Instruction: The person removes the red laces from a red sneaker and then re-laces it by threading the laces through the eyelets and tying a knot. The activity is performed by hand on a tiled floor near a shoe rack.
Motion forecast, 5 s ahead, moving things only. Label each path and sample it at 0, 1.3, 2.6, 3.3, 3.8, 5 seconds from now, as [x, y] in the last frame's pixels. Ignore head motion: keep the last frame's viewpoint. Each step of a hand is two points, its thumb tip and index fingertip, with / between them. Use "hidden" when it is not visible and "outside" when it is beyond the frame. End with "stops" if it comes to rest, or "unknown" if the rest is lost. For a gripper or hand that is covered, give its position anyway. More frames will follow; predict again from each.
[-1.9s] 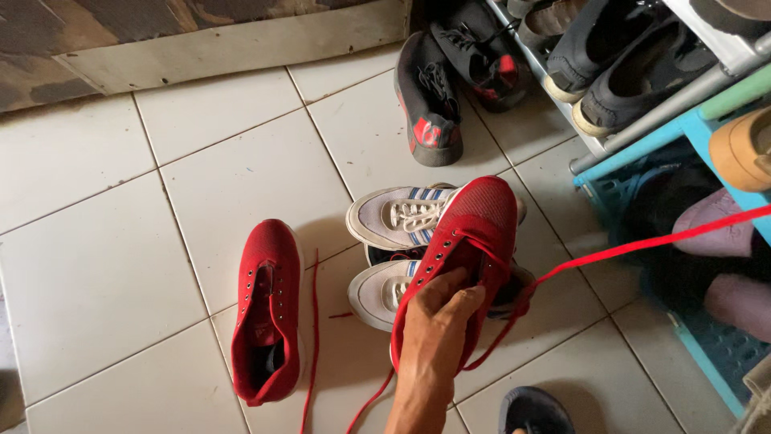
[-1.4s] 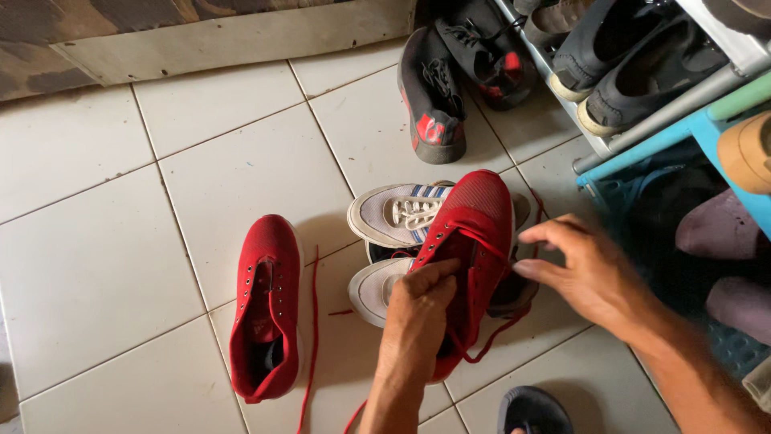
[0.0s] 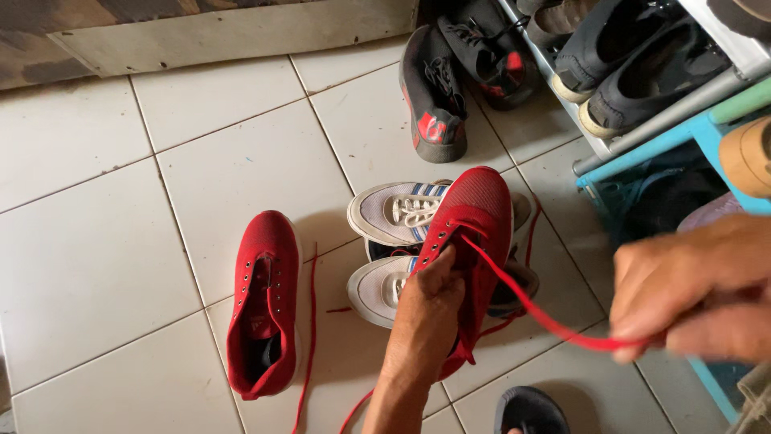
red sneaker: [465, 265] [450, 259] [481, 272] [541, 243] [464, 300] [458, 299]
red shoelace: [530, 307] [465, 304] [491, 304] [564, 236] [537, 177] [585, 214]
left hand: [460, 280]/[463, 254] [456, 263]/[458, 249] [447, 240]/[471, 229] [582, 166]/[604, 143] [447, 161]/[482, 127] [370, 233]/[400, 190]
right hand: [667, 334]/[621, 313] [483, 291]/[462, 283] [509, 253]/[495, 248] [509, 246]/[504, 215] [620, 176]/[608, 152] [741, 178]/[723, 162]

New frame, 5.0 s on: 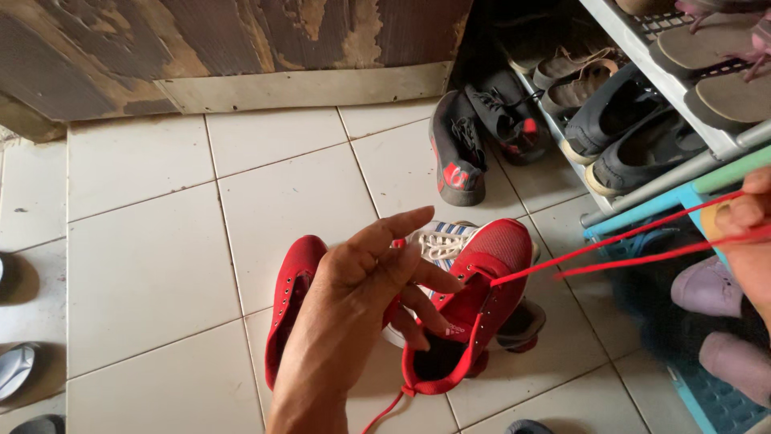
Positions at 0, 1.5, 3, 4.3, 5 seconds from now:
red sneaker: [472, 301] [463, 294] [473, 294] [490, 278] [493, 283]
red shoelace: [578, 251] [487, 303] [494, 288] [487, 304] [493, 314]
left hand: [411, 245]/[433, 218] [435, 310]/[443, 277] [435, 306]/[442, 279] [435, 318]/[432, 321] [447, 295]/[428, 287]
right hand: [722, 234]/[708, 220] [505, 281]/[511, 273] [513, 267]/[518, 267] [540, 232]/[531, 214] [528, 229]/[524, 198]

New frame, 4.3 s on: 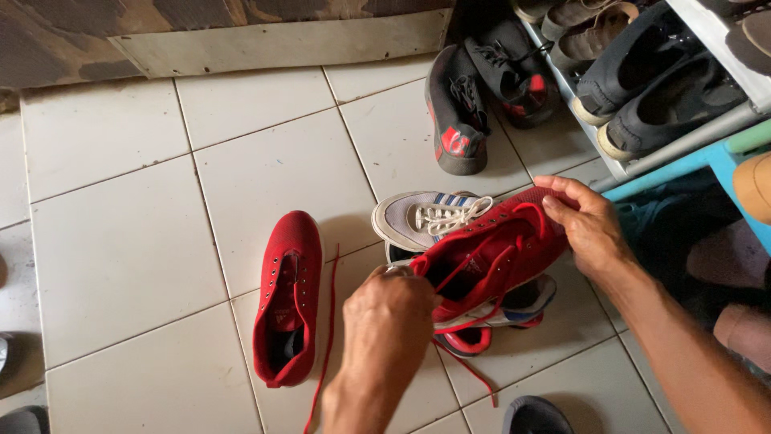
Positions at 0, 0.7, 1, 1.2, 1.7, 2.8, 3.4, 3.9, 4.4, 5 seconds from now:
red sneaker: [492, 256] [494, 260] [496, 259] [490, 260] [497, 261] [494, 381] stops
red shoelace: [488, 283] [496, 295] [472, 300] [482, 320] [509, 286] [585, 316] outside outside hidden hidden
left hand: [431, 300]/[428, 303] [445, 276]/[424, 267] [450, 262]/[455, 240] [455, 259]/[455, 249] [489, 274]/[470, 251] [541, 290]/[536, 270] unknown
right hand: [544, 201]/[535, 182] [533, 199]/[528, 165] [537, 192]/[549, 165] [530, 224]/[535, 228] [518, 244]/[528, 249] [680, 280]/[648, 271] unknown

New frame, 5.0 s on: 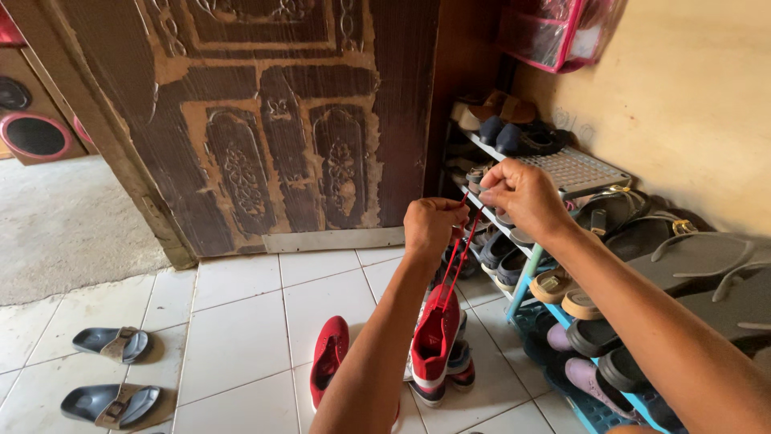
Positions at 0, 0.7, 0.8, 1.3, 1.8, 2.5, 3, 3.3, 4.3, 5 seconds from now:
red sneaker: [436, 335] [436, 335] [436, 335] [436, 335] [436, 335] [439, 314] stops
red shoelace: [460, 256] [459, 250] [459, 252] [479, 323] [500, 329] [482, 328] [465, 340] [462, 346] [443, 302] [437, 296]
left hand: [465, 208]/[468, 207] [473, 199]/[474, 201] [474, 199]/[474, 200] [401, 316]/[396, 326] [430, 320]/[424, 312] [430, 307]/[431, 303] [427, 305]/[431, 303] [425, 305]/[430, 301] [431, 305]/[432, 300] [432, 296]/[431, 299]
right hand: [484, 195]/[487, 188] [483, 181]/[489, 175] [484, 179]/[490, 172] [529, 231]/[531, 224] [503, 278]/[503, 275] [474, 292]/[472, 292] [454, 300]/[453, 300] [447, 305]/[446, 300] [447, 303]/[450, 295] [443, 301]/[441, 293]

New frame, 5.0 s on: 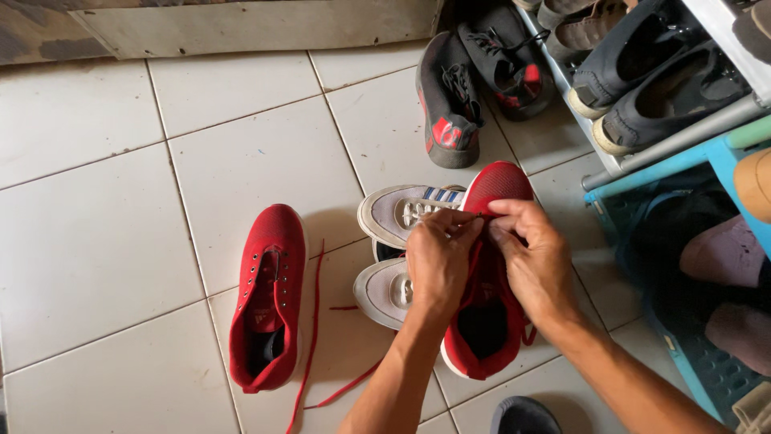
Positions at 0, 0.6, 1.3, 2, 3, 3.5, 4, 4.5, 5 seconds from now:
red shoelace: [484, 217] [410, 188] [389, 250] [444, 211] [452, 225] [472, 226] [472, 222] [471, 224] [479, 220]
left hand: [474, 221]/[469, 220] [264, 155]/[291, 157] [449, 224]/[455, 221] [437, 223]/[431, 193] [462, 265]/[478, 232] [481, 273]/[480, 260] [492, 275]/[488, 220] [502, 275]/[494, 240] [495, 274]/[491, 231]
right hand: [494, 228]/[492, 210] [514, 217]/[485, 221] [515, 218]/[485, 219] [512, 202]/[502, 190] [493, 227]/[496, 221] [492, 224]/[500, 227] [488, 220]/[496, 223] [491, 219]/[497, 215] [493, 209]/[497, 197]

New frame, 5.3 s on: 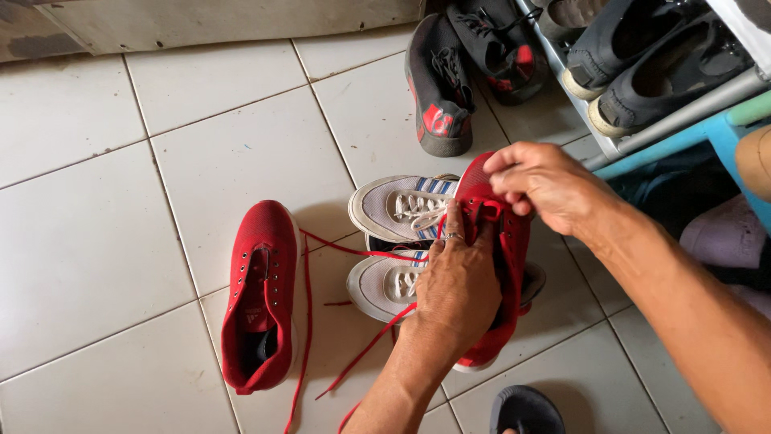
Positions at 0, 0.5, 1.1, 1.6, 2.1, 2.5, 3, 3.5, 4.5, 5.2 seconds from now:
red shoelace: [485, 207] [488, 208] [489, 207] [490, 204] [572, 154] [571, 139] [500, 204] [508, 206] [544, 203] [512, 154]
left hand: [494, 269]/[486, 221] [491, 268]/[484, 214] [494, 266]/[484, 216] [489, 269]/[482, 217] [487, 272]/[482, 215] [489, 269]/[485, 214] [482, 253]/[485, 228] [487, 208]/[499, 179] [512, 183]/[522, 167] [475, 148]/[489, 140]
right hand: [494, 182]/[491, 177] [501, 173]/[500, 181] [496, 201]/[510, 202] [490, 205]/[499, 207] [749, 57]/[733, 71] [708, 100]/[678, 84] [533, 208]/[520, 181] [526, 218]/[528, 203] [546, 175]/[539, 168] [550, 171]/[546, 168]

